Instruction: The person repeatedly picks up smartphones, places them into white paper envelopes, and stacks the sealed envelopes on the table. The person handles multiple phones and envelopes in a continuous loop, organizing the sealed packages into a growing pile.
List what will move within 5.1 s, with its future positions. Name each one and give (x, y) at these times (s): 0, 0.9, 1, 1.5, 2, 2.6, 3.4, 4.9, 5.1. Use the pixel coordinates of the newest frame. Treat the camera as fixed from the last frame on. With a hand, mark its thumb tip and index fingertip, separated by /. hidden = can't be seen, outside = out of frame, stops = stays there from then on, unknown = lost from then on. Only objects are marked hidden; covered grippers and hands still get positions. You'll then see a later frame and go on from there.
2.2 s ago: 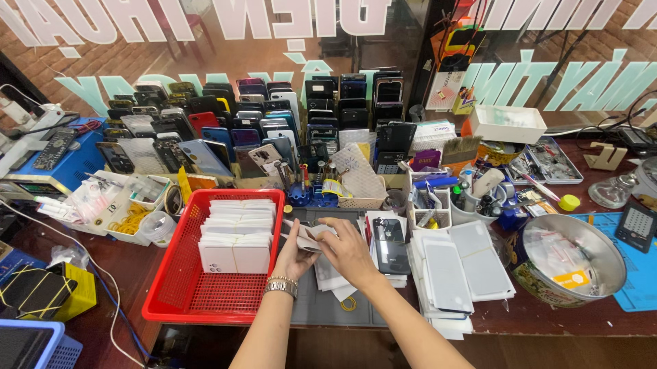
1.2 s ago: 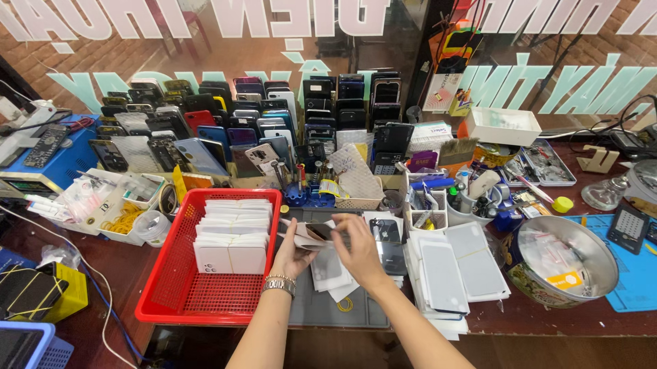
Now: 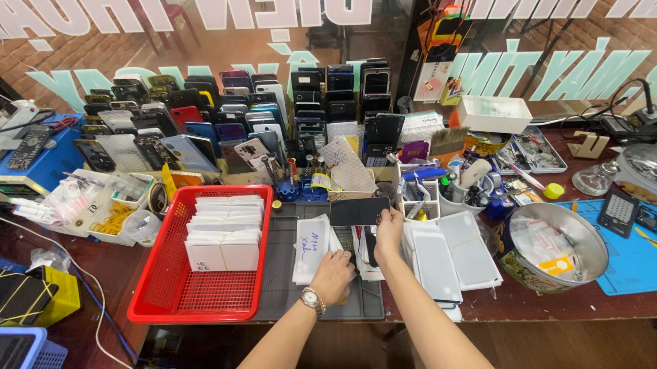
black phone panel: (359, 211) (337, 257) (333, 258) (348, 190) (343, 233) (336, 231) (332, 213) (332, 207) (327, 207)
white paper envelope: (339, 256) (312, 227) (308, 223) (305, 235) (310, 220) (308, 248) (317, 256) (306, 265) (308, 275)
left hand: (344, 284)/(347, 271) (297, 215)/(305, 214) (304, 220)/(309, 219) (302, 223)/(307, 223) (301, 248)/(313, 237) (312, 230)/(313, 233) (294, 225)/(327, 226) (312, 237)/(314, 238) (310, 239)/(315, 245)
right hand: (385, 210)/(384, 207) (340, 226)/(337, 228) (339, 225)/(336, 228) (377, 178)/(372, 179) (346, 214)/(339, 218) (349, 202)/(346, 202) (357, 195)/(354, 197) (352, 185)/(349, 186) (346, 185)/(345, 187)

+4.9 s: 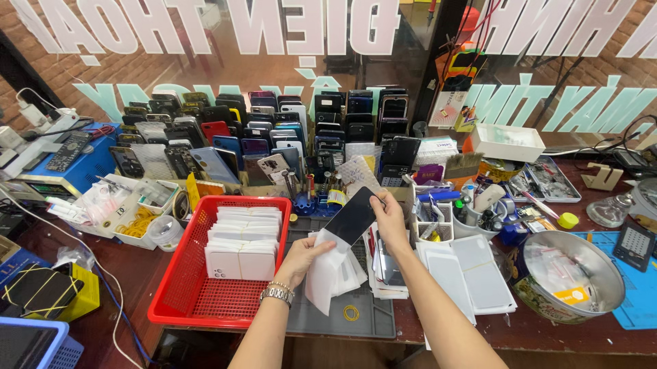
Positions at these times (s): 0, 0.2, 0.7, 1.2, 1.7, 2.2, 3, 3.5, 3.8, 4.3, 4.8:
black phone panel: (352, 217) (348, 218) (353, 219) (337, 231) hidden hidden hidden hidden hidden hidden hidden
white paper envelope: (324, 272) (326, 281) (323, 284) (324, 277) (330, 256) (327, 257) (317, 252) (331, 209) hidden hidden hidden
stack of white envelopes: (348, 273) (348, 273) (348, 273) (348, 273) (328, 270) (322, 259) (309, 248) (309, 244) (299, 238) (321, 241) (325, 245)
left hand: (332, 245)/(334, 246) (330, 246)/(335, 252) (330, 247)/(333, 250) (330, 240)/(333, 242) (319, 233)/(304, 231) (317, 259)/(308, 261) (310, 245)/(323, 244) (309, 239)/(324, 240) (289, 239)/(319, 234) (305, 235)/(316, 231) (323, 258)/(319, 239)
right hand: (373, 198)/(370, 199) (367, 197)/(365, 200) (373, 198)/(370, 199) (340, 221)/(341, 214) (333, 259)/(340, 251) (332, 258)/(351, 248) (323, 251)/(324, 250) (341, 225)/(348, 220) (320, 242)/(325, 234) (328, 254)/(336, 241) (339, 263)/(346, 244)

